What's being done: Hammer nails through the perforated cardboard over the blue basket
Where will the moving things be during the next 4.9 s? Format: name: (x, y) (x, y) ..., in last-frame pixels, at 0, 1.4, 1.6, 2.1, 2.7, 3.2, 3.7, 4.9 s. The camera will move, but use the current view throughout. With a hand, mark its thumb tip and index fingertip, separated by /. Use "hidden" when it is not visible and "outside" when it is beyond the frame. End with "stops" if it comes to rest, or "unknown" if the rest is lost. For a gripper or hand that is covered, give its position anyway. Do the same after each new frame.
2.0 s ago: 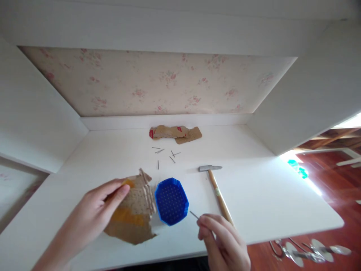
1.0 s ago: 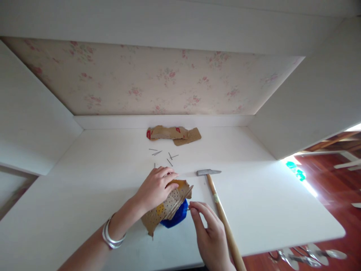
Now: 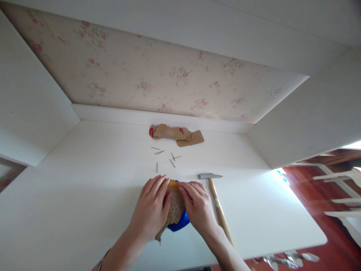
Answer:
perforated cardboard piece with yellow tape: (174, 205) (185, 204) (184, 203) (182, 204) (183, 200) (183, 199) (185, 196) (188, 197)
blue plastic basket: (178, 218) (178, 218) (178, 218) (172, 208) (174, 215) (175, 214) (179, 220) (179, 220)
left hand: (169, 194)/(172, 180) (180, 188)/(184, 182) (181, 187)/(185, 184) (172, 202)/(167, 190) (172, 203)/(172, 193) (171, 201)/(175, 194) (183, 197)/(189, 187) (184, 185)/(184, 187)
right hand: (184, 188)/(177, 186) (201, 192)/(196, 190) (196, 192)/(191, 189) (195, 194)/(190, 192) (194, 195)/(189, 194) (194, 196)/(187, 192) (194, 195)/(193, 178) (205, 192)/(202, 185)

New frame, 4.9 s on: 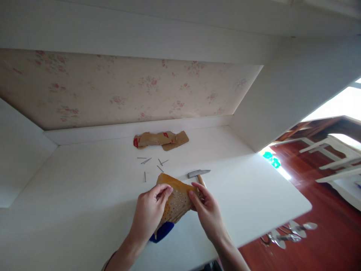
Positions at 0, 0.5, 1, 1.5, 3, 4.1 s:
perforated cardboard piece with yellow tape: (177, 199) (180, 194) (181, 205) (177, 205) (176, 210) (176, 208)
right hand: (192, 191)/(191, 184) (197, 192)/(199, 190) (194, 216)/(190, 207) (181, 239)/(182, 212) (180, 243)/(174, 219) (208, 217)/(211, 201)

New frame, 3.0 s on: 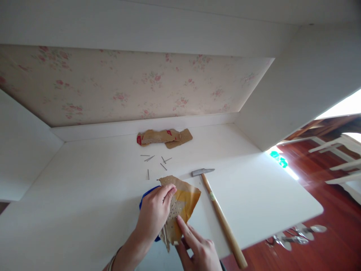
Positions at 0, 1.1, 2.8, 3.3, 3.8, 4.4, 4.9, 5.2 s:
hammer with wooden handle: (212, 196) (212, 196) hidden (207, 214) (206, 211) stops
left hand: (174, 190)/(176, 188) (174, 192)/(181, 188) (174, 191)/(180, 192) (173, 191)/(178, 197) stops
right hand: (183, 242)/(177, 217) (212, 217)/(215, 200) unknown

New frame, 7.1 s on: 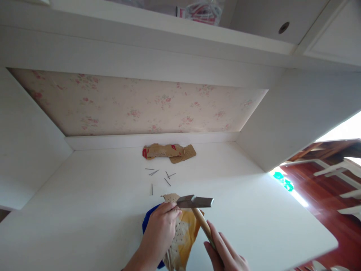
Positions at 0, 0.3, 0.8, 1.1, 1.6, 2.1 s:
hammer with wooden handle: (209, 233) (217, 235) (214, 235) (216, 233) (209, 212) (210, 210)
left hand: (177, 211)/(184, 216) (178, 210)/(186, 211) (177, 210)/(184, 211) (177, 210)/(185, 209) (176, 210)/(182, 208) (175, 209)/(179, 213)
right hand: (209, 244)/(210, 220) (214, 245)/(215, 221) (215, 246)/(215, 220) (213, 240)/(212, 219) (198, 208)/(202, 215) (200, 206)/(203, 213)

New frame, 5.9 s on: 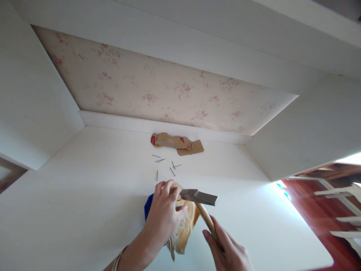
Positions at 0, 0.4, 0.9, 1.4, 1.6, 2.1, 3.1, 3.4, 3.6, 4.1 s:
perforated cardboard piece with yellow tape: (183, 221) (183, 220) (182, 221) (181, 218) (181, 218) (180, 216) (174, 218) stops
hammer with wooden handle: (212, 229) (210, 224) (206, 227) (219, 223) (221, 217) (213, 210) (208, 215) (210, 216) stops
blue plastic basket: (149, 209) (149, 209) (149, 209) (149, 209) (149, 209) (159, 243) (163, 226) (168, 232) stops
left hand: (182, 204)/(182, 193) (180, 204)/(181, 192) (178, 203)/(181, 194) (178, 202)/(179, 190) (178, 202)/(179, 189) (178, 193)/(177, 184) (159, 203)/(161, 196) (155, 203)/(156, 196) (149, 184)/(151, 182) (158, 174)/(157, 178)
right hand: (209, 235)/(206, 217) (208, 231)/(204, 213) (206, 234)/(201, 217) (214, 227)/(212, 218) (214, 218)/(216, 227) (202, 204)/(206, 214) (194, 210)/(200, 218) (195, 210)/(201, 219) (195, 211)/(200, 218) (198, 209)/(202, 218)

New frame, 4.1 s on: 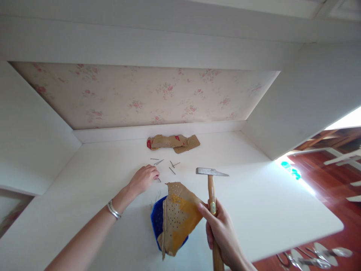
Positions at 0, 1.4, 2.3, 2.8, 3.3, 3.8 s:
hammer with wooden handle: (213, 206) (209, 205) (208, 206) (207, 205) (207, 205) (220, 211)
left hand: (159, 176)/(159, 180) (174, 200)/(175, 185) (175, 201)/(177, 196) (174, 202)/(177, 197) (175, 202)/(178, 197) (176, 202)/(178, 190)
right hand: (199, 201)/(205, 209) (197, 203)/(204, 210) (196, 201)/(204, 209) (196, 202)/(202, 208) (196, 201)/(202, 209) (211, 205)/(215, 219)

